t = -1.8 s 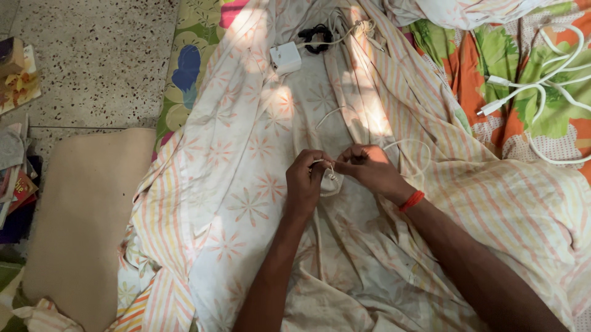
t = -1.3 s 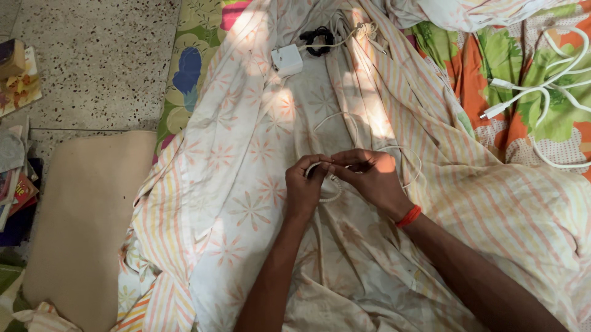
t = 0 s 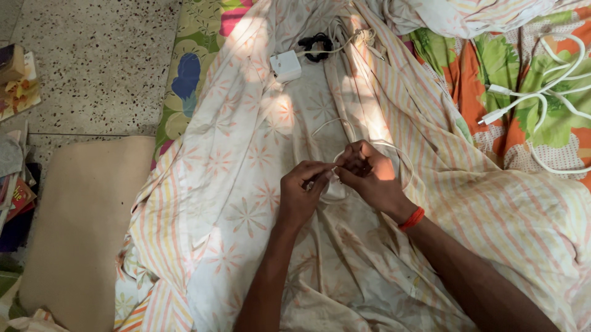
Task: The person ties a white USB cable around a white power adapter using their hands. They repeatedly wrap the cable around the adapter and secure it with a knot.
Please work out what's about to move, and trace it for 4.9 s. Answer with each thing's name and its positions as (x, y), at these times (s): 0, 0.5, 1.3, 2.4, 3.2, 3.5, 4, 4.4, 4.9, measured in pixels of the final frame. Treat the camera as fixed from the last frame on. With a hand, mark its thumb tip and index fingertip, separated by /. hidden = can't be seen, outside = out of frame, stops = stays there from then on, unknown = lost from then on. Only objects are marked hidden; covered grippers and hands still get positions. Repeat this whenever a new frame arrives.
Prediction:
white power adapter with white USB cable: (333, 186) (329, 186) (324, 184) (330, 184) (322, 179) (324, 180) (327, 180) (329, 180) (336, 186)
left hand: (329, 173)/(333, 164) (320, 167)/(322, 163) (317, 166)/(319, 165) (320, 171)/(323, 164) (297, 162)/(301, 155) (302, 162)/(309, 157) (318, 161)/(318, 162) (322, 163)/(322, 162) (330, 170)/(334, 169)
right hand: (339, 171)/(341, 159) (339, 172)/(341, 157) (334, 179)/(332, 169) (349, 171)/(346, 183) (467, 96)/(462, 124) (499, 93)/(506, 103) (343, 173)/(332, 164) (340, 178)/(337, 167) (347, 158)/(348, 156)

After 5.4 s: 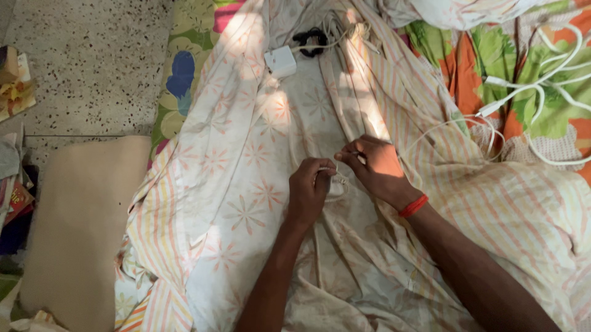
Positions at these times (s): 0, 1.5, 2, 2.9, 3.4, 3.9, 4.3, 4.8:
white power adapter with white USB cable: (336, 184) (326, 180) (317, 190) (317, 193) (321, 192) (332, 185) (340, 188) (344, 190)
left hand: (325, 170)/(331, 165) (320, 166)/(321, 165) (318, 175)/(320, 172) (321, 170)/(323, 176) (323, 171)/(325, 172) (327, 172)/(330, 168) (331, 176)/(334, 172) (337, 178)/(339, 175)
right hand: (339, 156)/(345, 153) (326, 188)/(332, 168) (326, 189)/(319, 178) (328, 190)/(323, 178) (330, 187)/(327, 180) (341, 163)/(339, 157) (400, 111)/(399, 100) (439, 93)/(446, 89)

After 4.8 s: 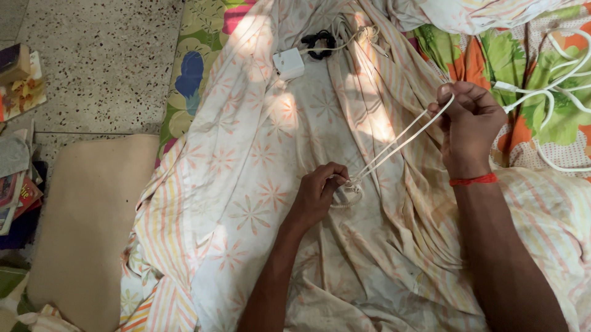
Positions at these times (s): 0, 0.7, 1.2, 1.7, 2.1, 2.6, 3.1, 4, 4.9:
white power adapter with white USB cable: (349, 190) (337, 186) (337, 187) (335, 184) stops
left hand: (342, 177)/(344, 175) (330, 172)/(334, 169) (332, 168)/(332, 169) (327, 164)/(329, 165) (324, 162)/(325, 162) (329, 163)/(330, 161) (326, 160)/(327, 160) (333, 170)/(332, 158) (318, 167)/(323, 161)
right hand: (448, 94)/(455, 89) (464, 109)/(469, 94) (428, 135)/(413, 126) (413, 125)/(406, 115) (355, 171)/(353, 167) (444, 105)/(446, 94) (347, 171)/(338, 161) (341, 159)/(339, 159) (338, 168)/(338, 162)

